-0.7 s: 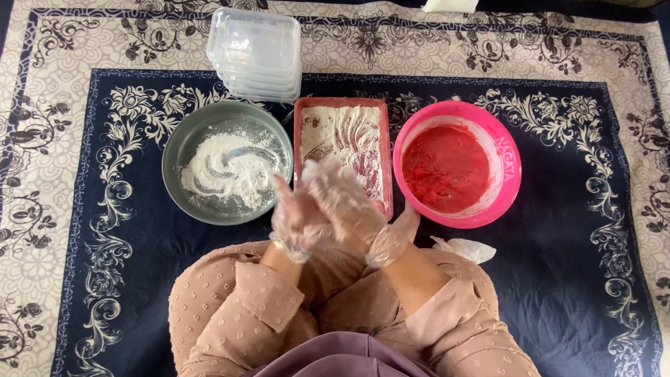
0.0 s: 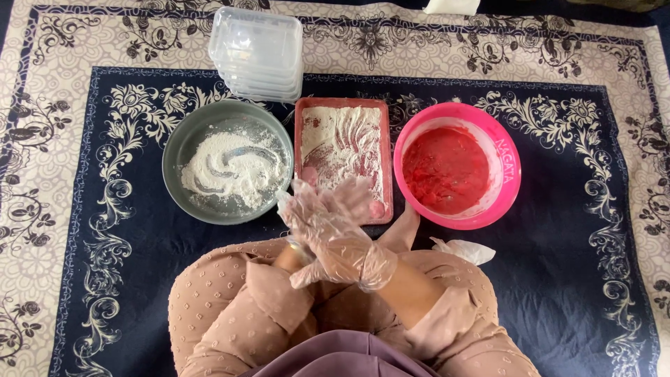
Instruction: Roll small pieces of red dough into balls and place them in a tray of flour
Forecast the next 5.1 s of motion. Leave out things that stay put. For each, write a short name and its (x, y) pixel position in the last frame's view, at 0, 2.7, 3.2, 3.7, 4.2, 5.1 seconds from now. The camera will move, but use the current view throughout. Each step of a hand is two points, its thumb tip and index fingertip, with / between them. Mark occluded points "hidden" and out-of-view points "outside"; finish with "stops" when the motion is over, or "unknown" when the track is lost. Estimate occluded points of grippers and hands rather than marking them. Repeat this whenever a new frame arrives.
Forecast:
small red dough ball: hidden (332, 220) (328, 214) (324, 208) (360, 165) hidden
left hand: (293, 203)/(352, 178) (295, 182)/(354, 180) (283, 221)/(306, 167) (310, 182)/(348, 178) (268, 157)/(296, 142) (270, 165)/(281, 153)
right hand: (288, 272)/(282, 201) (401, 173)/(356, 150) (344, 207)/(332, 179) (327, 206)/(327, 184) (352, 170)/(353, 161) (377, 192)/(376, 189)

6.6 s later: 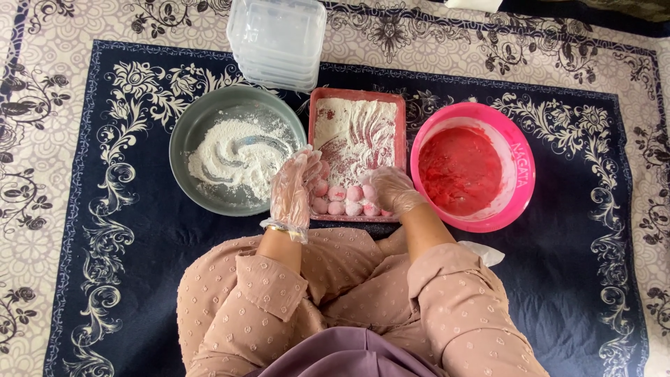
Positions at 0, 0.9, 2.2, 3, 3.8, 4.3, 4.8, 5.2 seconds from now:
left hand: (301, 159)/(307, 148) (297, 159)/(308, 148) (339, 194)/(334, 186) (316, 191)/(315, 181) (317, 170)/(314, 166) stops
right hand: (373, 191)/(368, 186) (380, 189)/(382, 190) (373, 188)/(372, 183) (445, 188)/(439, 191) (447, 188)/(442, 195) (447, 194)/(439, 193) (449, 184)/(444, 182) (442, 193)/(448, 192)

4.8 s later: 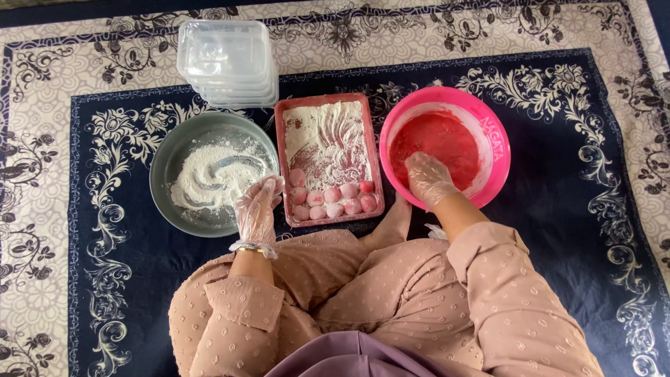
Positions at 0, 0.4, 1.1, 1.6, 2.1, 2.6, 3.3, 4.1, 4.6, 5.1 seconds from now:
piece of red dough: hidden hidden hidden hidden (444, 168) (319, 204) (305, 204) (316, 198) (317, 206) (303, 199)
left hand: (273, 179)/(274, 176) (273, 181)/(275, 179) (275, 182)/(276, 180) (275, 182)/(278, 180) (278, 181)/(282, 179) (326, 207)/(324, 193) (298, 196)/(299, 186) (312, 199)/(310, 195) (311, 196)/(311, 195) (301, 190)/(299, 190)
right hand: (413, 171)/(411, 169) (405, 180)/(416, 179) (412, 186)/(410, 182) (424, 178)/(423, 178) (445, 158)/(448, 145) (327, 207)/(315, 191) (304, 205)/(290, 191) (335, 189)/(332, 186) (318, 203)/(315, 194) (397, 161)/(415, 149)

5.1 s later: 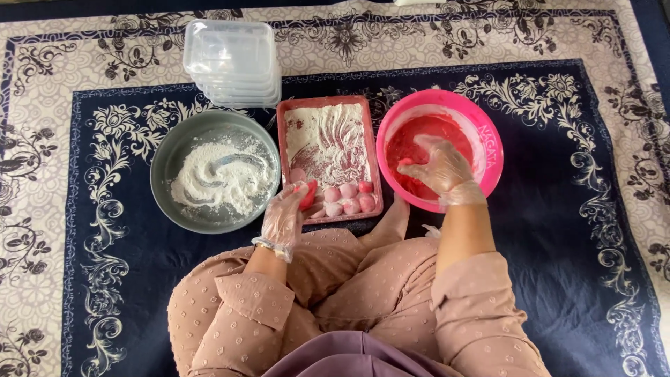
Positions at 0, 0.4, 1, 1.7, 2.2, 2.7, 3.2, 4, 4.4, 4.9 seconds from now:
piece of red dough: (308, 196) (304, 191) (310, 192) (345, 178) (317, 190) hidden hidden (300, 197) (302, 191) (313, 194)
left hand: (306, 186)/(304, 187) (300, 186)/(300, 184) (318, 196)/(316, 184) (296, 176)/(312, 166) (306, 183)/(312, 183) (292, 198)/(333, 189) (294, 198)/(307, 181) (290, 181)/(296, 177) (289, 173)/(297, 174) (303, 172)/(315, 168)
right hand: (400, 160)/(417, 148) (410, 172)/(408, 169) (384, 160)/(397, 147) (345, 170)/(338, 165) (312, 180)/(313, 157) (313, 179)/(315, 152) (315, 191)/(305, 160) (334, 169)/(329, 149) (326, 162)/(327, 162) (321, 200)/(299, 176)

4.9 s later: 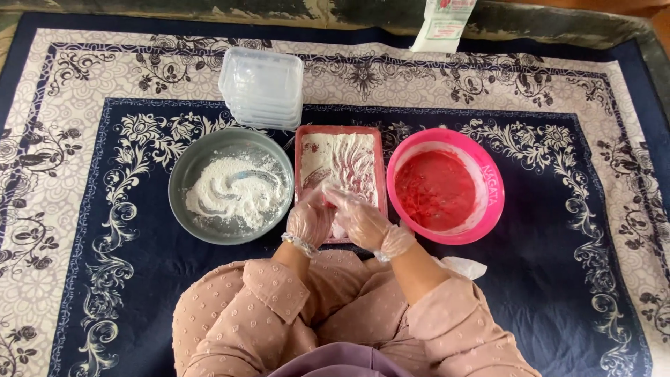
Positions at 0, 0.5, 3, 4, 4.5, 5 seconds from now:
piece of red dough: (330, 205) hidden (361, 178) (347, 184) (346, 187) (345, 192)
left hand: (321, 185)/(332, 182) (314, 186)/(339, 183) (309, 177)/(311, 176) (320, 187)/(316, 185) (340, 189)/(337, 188) (342, 199)/(337, 197)
right hand: (338, 211)/(320, 186) (329, 195)/(319, 189) (355, 178)/(354, 168) (345, 189)/(339, 183) (342, 218)/(339, 182) (353, 198)/(347, 189)

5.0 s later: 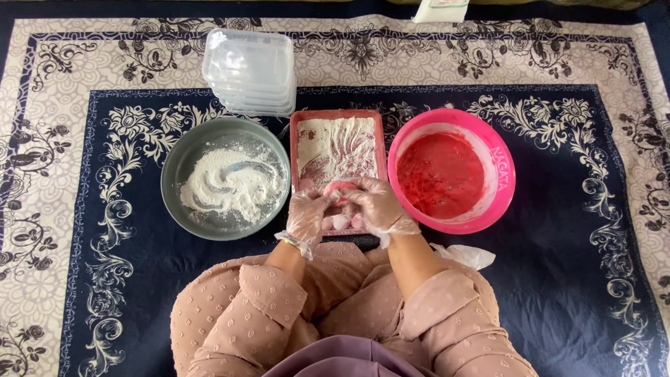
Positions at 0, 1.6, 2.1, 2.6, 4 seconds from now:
piece of red dough: (339, 188) hidden hidden hidden (331, 201)
left hand: (336, 195)/(332, 193) (310, 179)/(346, 190) (313, 215)/(324, 186) (288, 244)/(308, 181) (339, 201)/(338, 180)
right hand: (345, 197)/(339, 187) (329, 212)/(328, 172) (299, 196)/(312, 164) (344, 184)/(313, 191) (335, 209)/(326, 196)

